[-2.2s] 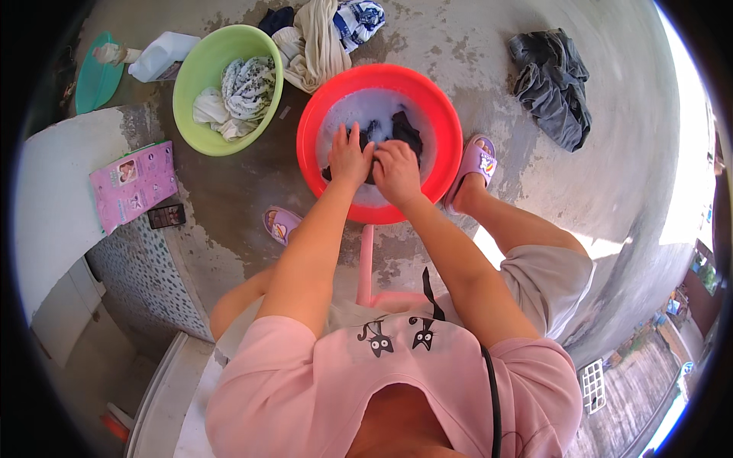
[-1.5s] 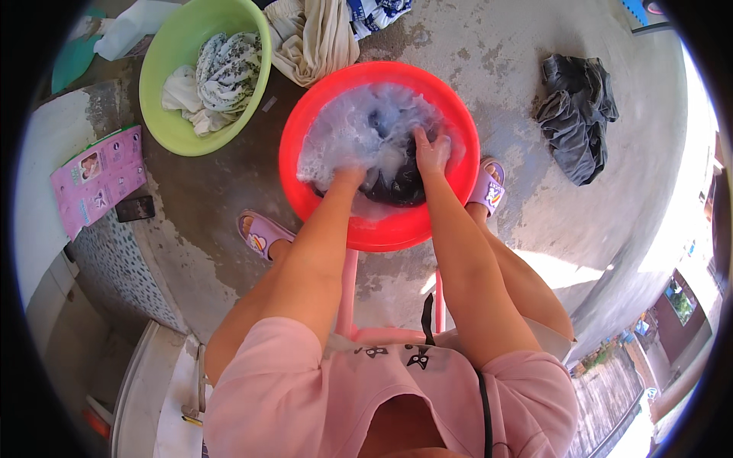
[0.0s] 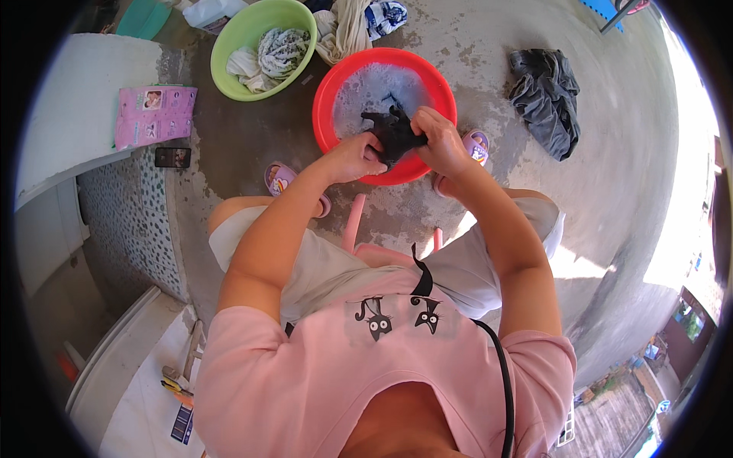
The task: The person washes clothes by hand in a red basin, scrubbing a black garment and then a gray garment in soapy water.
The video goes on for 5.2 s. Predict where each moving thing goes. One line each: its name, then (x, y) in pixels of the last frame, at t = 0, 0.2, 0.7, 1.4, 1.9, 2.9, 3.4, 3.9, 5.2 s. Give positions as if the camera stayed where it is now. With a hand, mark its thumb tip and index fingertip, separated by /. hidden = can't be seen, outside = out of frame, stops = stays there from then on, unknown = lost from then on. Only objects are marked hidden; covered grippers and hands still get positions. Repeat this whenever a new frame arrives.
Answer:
black underwear with lettered waistband: (394, 135) (396, 137) (396, 138) (390, 116) (394, 120) (384, 121) (393, 134) (395, 142) (384, 133)
left hand: (380, 165)/(376, 144) (378, 138)/(372, 119) (376, 125)/(380, 113) (340, 82)/(327, 91) (342, 113)/(328, 101) (342, 123)/(331, 108) (337, 152)/(338, 143) (320, 144)/(332, 131) (355, 100)/(361, 103)
right hand: (423, 140)/(423, 129) (425, 144)/(427, 135) (415, 146)/(427, 132) (443, 129)/(447, 115) (447, 114)/(454, 97) (446, 132)/(443, 117) (454, 127)/(459, 121) (465, 105)/(459, 110) (374, 107)/(374, 95)

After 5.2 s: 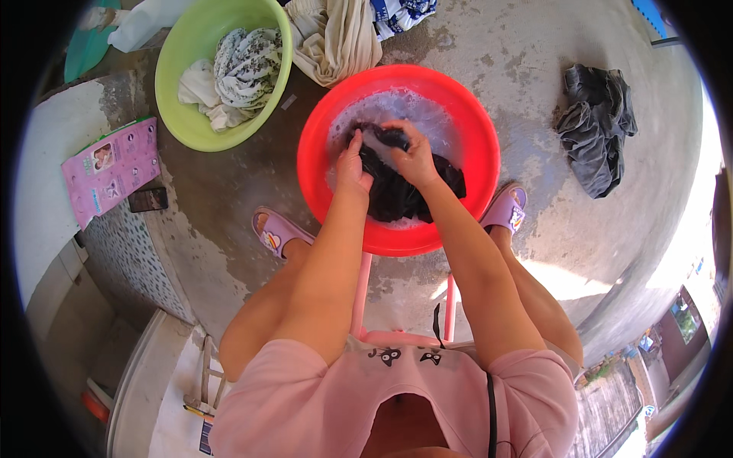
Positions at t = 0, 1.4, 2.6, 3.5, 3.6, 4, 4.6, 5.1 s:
black underwear with lettered waistband: (397, 183) (393, 181) (393, 182) (414, 175) (411, 184) (384, 171) (411, 171) (399, 187)
left hand: (358, 131)/(365, 130) (356, 136)/(356, 131) (362, 164)/(354, 168) (364, 149)/(384, 147) (384, 149)/(396, 149) (356, 160)/(338, 152) (356, 138)/(371, 130) (367, 169)/(371, 159)
right hand: (385, 149)/(385, 132) (390, 135)/(393, 120) (394, 135)/(405, 127) (366, 169)/(375, 172) (394, 142)/(405, 147) (382, 124)/(389, 103) (353, 191)/(361, 186) (418, 156)/(437, 149)

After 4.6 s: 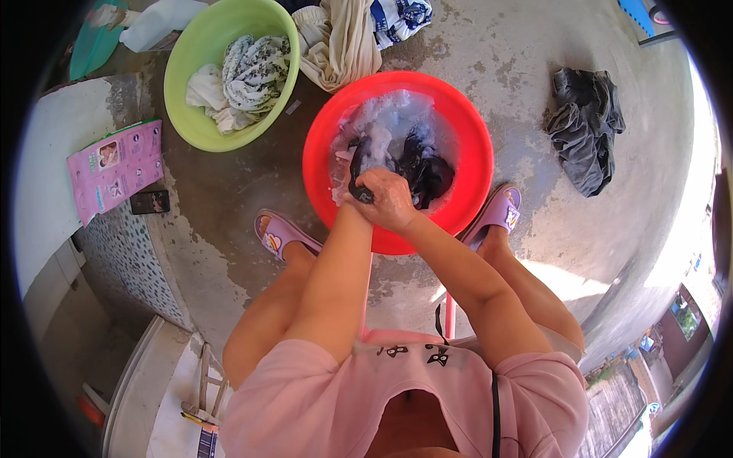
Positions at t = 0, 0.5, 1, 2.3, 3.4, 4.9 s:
black underwear with lettered waistband: (410, 172) (399, 186) (414, 246) (400, 188) (413, 192) (404, 198)
left hand: (357, 142)/(371, 134) (369, 170)/(372, 161) (441, 250)/(435, 227) (353, 186)/(355, 172) (373, 143)/(389, 140) (371, 139)/(388, 139)
right hand: (356, 191)/(363, 185) (417, 156)/(435, 149) (460, 246)/(446, 236) (444, 138)/(442, 142) (385, 140)/(395, 152) (382, 146)/(388, 155)

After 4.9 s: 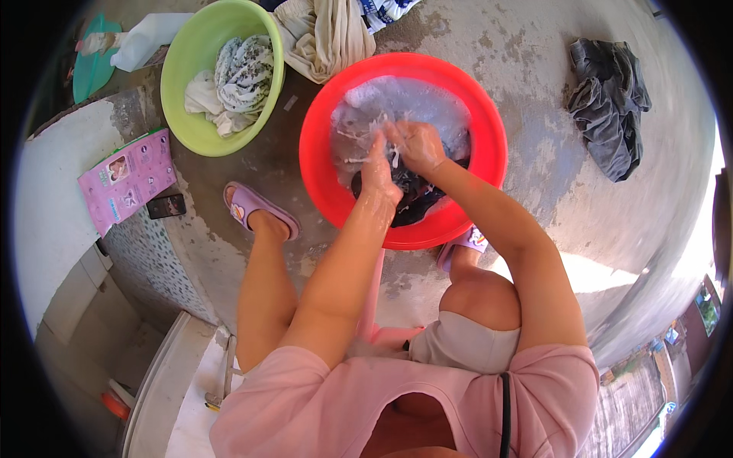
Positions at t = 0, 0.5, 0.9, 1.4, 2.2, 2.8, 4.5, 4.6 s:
black underwear with lettered waistband: (410, 189) (416, 187) (400, 164) (421, 176) (397, 168) (420, 173) (405, 184) (404, 186)
left hand: (370, 129)/(390, 126) (411, 177)/(407, 159) (359, 144)/(350, 143) (359, 125)/(372, 118) (371, 158)/(350, 148) (363, 133)/(379, 127) (336, 193)/(313, 149) (336, 208)/(320, 161)
right hand: (379, 136)/(388, 145) (395, 145)/(412, 141) (402, 113)/(408, 97) (362, 176)/(368, 169) (396, 116)/(402, 100) (359, 184)/(369, 178) (470, 184)/(469, 161) (475, 191)/(472, 169)

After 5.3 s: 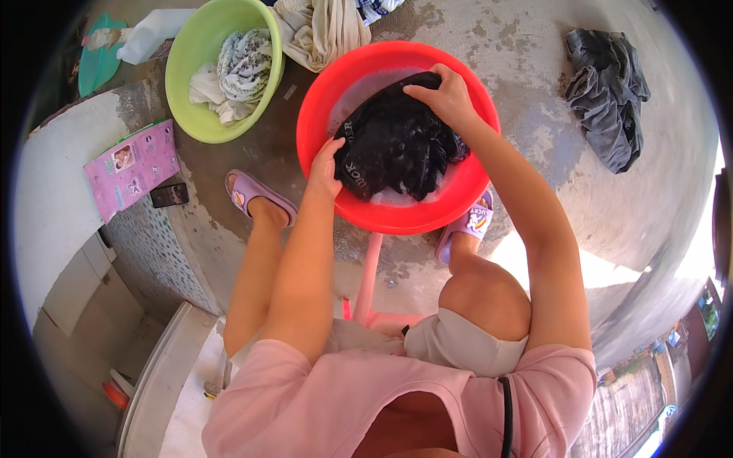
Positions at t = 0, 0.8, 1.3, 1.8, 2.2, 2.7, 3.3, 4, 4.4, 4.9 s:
black underwear with lettered waistband: (396, 143) (415, 146) (424, 149) (408, 159) (419, 149) (394, 138) (398, 154) (395, 156) (420, 142) (411, 159)
left hand: (344, 139)/(348, 133) (354, 116)/(366, 109) (365, 125)/(386, 121) (368, 147)/(351, 145) (351, 123)/(361, 117) (346, 129)/(349, 123) (338, 131)/(350, 127) (355, 162)/(374, 153) (344, 184)/(356, 164) (397, 134)/(408, 131)
right hand: (409, 88)/(422, 78) (363, 154)/(366, 134) (365, 139)/(376, 141) (379, 109)/(383, 98) (357, 151)/(364, 141) (386, 81)/(398, 80) (387, 116)/(375, 103) (383, 88)/(404, 96) (326, 229)/(346, 206) (342, 264)/(360, 250)

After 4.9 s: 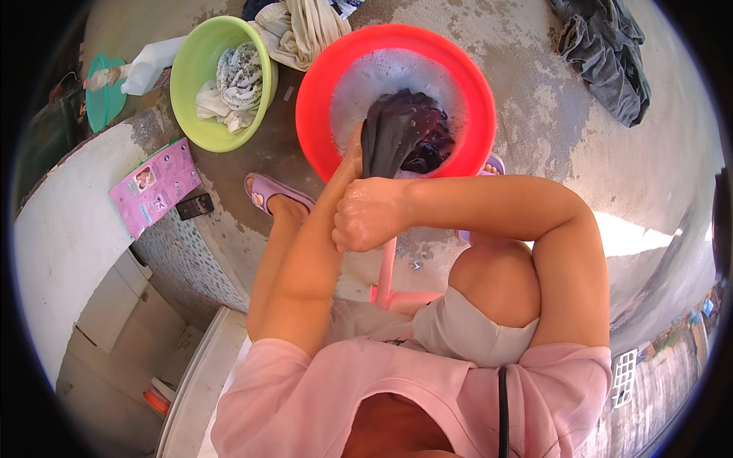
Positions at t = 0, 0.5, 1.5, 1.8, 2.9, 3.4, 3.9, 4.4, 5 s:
black underwear with lettered waistband: (401, 135) (386, 137) (375, 144) (373, 143) (340, 173) (333, 182) (319, 193) (314, 192) (307, 197)
left hand: (386, 114)/(398, 110) (378, 93)/(394, 88) (346, 140)/(359, 125) (338, 136)/(343, 116) (172, 285)/(186, 257) (230, 259)/(242, 241) (273, 275)/(275, 249) (279, 281)/(282, 255) (255, 271)/(267, 247)
right hand: (346, 243)/(362, 228) (362, 271)/(363, 265) (409, 124)/(399, 115) (402, 125)/(387, 115) (474, 105)/(469, 101) (423, 102)/(445, 104) (371, 162)/(367, 150) (361, 174)/(360, 169) (362, 185)/(355, 177)

